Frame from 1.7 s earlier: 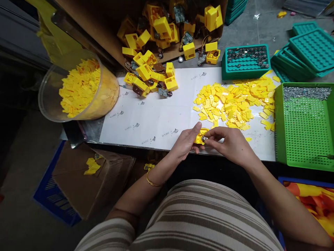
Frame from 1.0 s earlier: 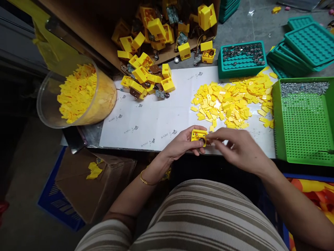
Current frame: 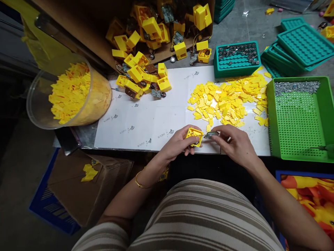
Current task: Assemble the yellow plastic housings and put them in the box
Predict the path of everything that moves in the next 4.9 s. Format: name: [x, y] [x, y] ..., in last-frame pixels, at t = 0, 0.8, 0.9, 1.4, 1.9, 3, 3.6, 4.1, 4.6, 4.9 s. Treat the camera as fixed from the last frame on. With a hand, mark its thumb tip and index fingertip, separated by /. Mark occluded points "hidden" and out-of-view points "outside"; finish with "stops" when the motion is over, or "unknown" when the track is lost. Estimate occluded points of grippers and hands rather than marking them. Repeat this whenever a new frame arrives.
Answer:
yellow plastic housing: [194, 137] [200, 133] [201, 133] [207, 138] [208, 139] [199, 133] [193, 131] stops
small green circuit board: [211, 135] [210, 145] [209, 146] [208, 154] [210, 156] [205, 145] [205, 139] [204, 137] [204, 138] [201, 138]
left hand: [202, 138]/[200, 133] [199, 135]/[204, 127] [200, 134]/[204, 124] [202, 136]/[208, 129] [210, 147]/[210, 132] [203, 138]/[197, 126] [199, 138]/[193, 127] [199, 137]/[192, 126] [199, 136]/[192, 125] [198, 134]/[191, 124]
right hand: [212, 138]/[211, 133] [209, 144]/[203, 142] [209, 146]/[203, 144] [213, 150]/[208, 152] [216, 159]/[211, 154] [210, 154]/[207, 143] [207, 144]/[209, 133] [209, 143]/[210, 142] [206, 141]/[208, 141] [206, 144]/[207, 141]

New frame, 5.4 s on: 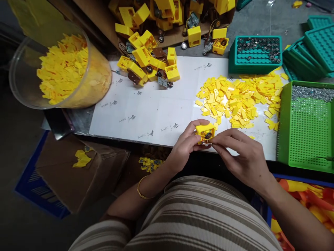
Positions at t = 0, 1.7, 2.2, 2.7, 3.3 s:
yellow plastic housing: [205, 132] [211, 136] [237, 133] [252, 135] [261, 143]
small green circuit board: [207, 144] [211, 137] [238, 134] [253, 136] [262, 143]
grey electric screwdriver: [330, 159] [330, 159] hidden hidden outside
left hand: [201, 135]/[208, 125] [215, 135]/[216, 130] [243, 133]/[241, 129] [258, 137]/[254, 134] [270, 145]/[267, 144]
right hand: [218, 145]/[208, 142] [226, 140]/[218, 131] unknown

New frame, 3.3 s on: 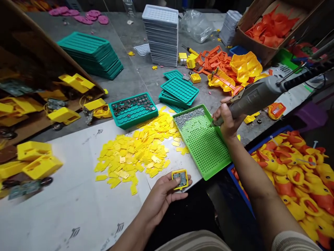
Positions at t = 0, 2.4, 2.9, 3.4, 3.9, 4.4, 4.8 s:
yellow plastic housing: [180, 179] [181, 180] [175, 180] [160, 189] [118, 183] [115, 175] [120, 173]
grey electric screwdriver: [253, 98] hidden [246, 154] [238, 155] stops
left hand: [185, 177]/[187, 174] [186, 178]/[188, 177] [178, 188]/[182, 171] [167, 192]/[158, 173] [119, 179]/[133, 162] [116, 168]/[129, 160] [120, 168]/[132, 160]

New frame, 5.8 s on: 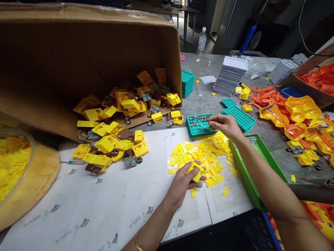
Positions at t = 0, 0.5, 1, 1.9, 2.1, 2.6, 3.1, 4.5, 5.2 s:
yellow plastic housing: [195, 171] [195, 171] [190, 167] [190, 165] [192, 167] [190, 166] [190, 168] [188, 164] [190, 169]
left hand: [200, 167]/[201, 164] [200, 167]/[201, 164] [190, 161]/[194, 158] [189, 161]/[192, 159] [188, 159]/[195, 164] [183, 155]/[196, 162] [186, 156]/[199, 164] [185, 156]/[193, 159] [192, 163]/[196, 159]
right hand: [208, 123]/[208, 122] [204, 130]/[203, 128] [206, 131]/[206, 130] [194, 163]/[193, 161] [196, 163]/[195, 162] [195, 161]/[192, 162] [195, 163]/[195, 166] [193, 161]/[192, 162] [196, 168]/[198, 169]

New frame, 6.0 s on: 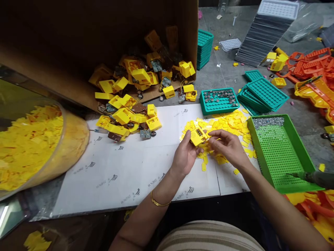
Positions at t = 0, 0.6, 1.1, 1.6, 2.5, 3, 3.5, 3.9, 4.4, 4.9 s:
yellow plastic housing: [198, 136] [208, 142] [210, 143] [192, 134] [222, 159] [221, 162] [230, 166] [251, 176] [250, 174] [250, 174]
grey electric screwdriver: [319, 179] [319, 179] [319, 179] [319, 179] [319, 179] [319, 179] outside outside outside outside
flat yellow battery cover: hidden hidden hidden hidden [223, 157] [222, 160] [231, 165] [253, 175] [252, 174] [251, 172]
left hand: [191, 130]/[201, 129] [203, 138]/[207, 133] [210, 143]/[210, 135] [196, 136]/[191, 127] [215, 154]/[219, 148] [219, 156]/[220, 152] [232, 159]/[233, 159] [258, 175]/[252, 169] [256, 171]/[251, 167] [255, 170]/[251, 167]
right hand: [209, 139]/[208, 136] [212, 147]/[209, 143] [216, 146]/[213, 143] [213, 154]/[215, 154] [227, 159]/[225, 156] unknown

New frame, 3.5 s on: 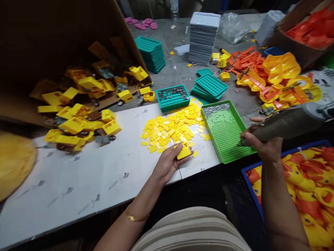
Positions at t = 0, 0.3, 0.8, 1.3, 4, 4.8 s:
yellow plastic housing: [183, 151] [202, 156] [203, 155] [203, 154] hidden hidden
grey electric screwdriver: [287, 123] [274, 98] [257, 93] [254, 94] [232, 148] [232, 148]
flat yellow battery cover: [184, 150] [203, 155] [204, 154] [204, 153] hidden hidden
yellow plastic housing: hidden hidden hidden hidden [79, 131] [127, 165]
small green circuit board: hidden hidden hidden hidden [109, 133] [148, 146]
left hand: [184, 145]/[186, 145] [206, 153]/[205, 150] [205, 150]/[205, 149] [205, 150]/[205, 149] [79, 131]/[88, 128] [119, 163]/[135, 159]
right hand: [247, 132]/[248, 118] [244, 108]/[246, 102] [226, 100]/[228, 98] [223, 102]/[225, 97] [163, 150]/[159, 139] [162, 151]/[157, 146]

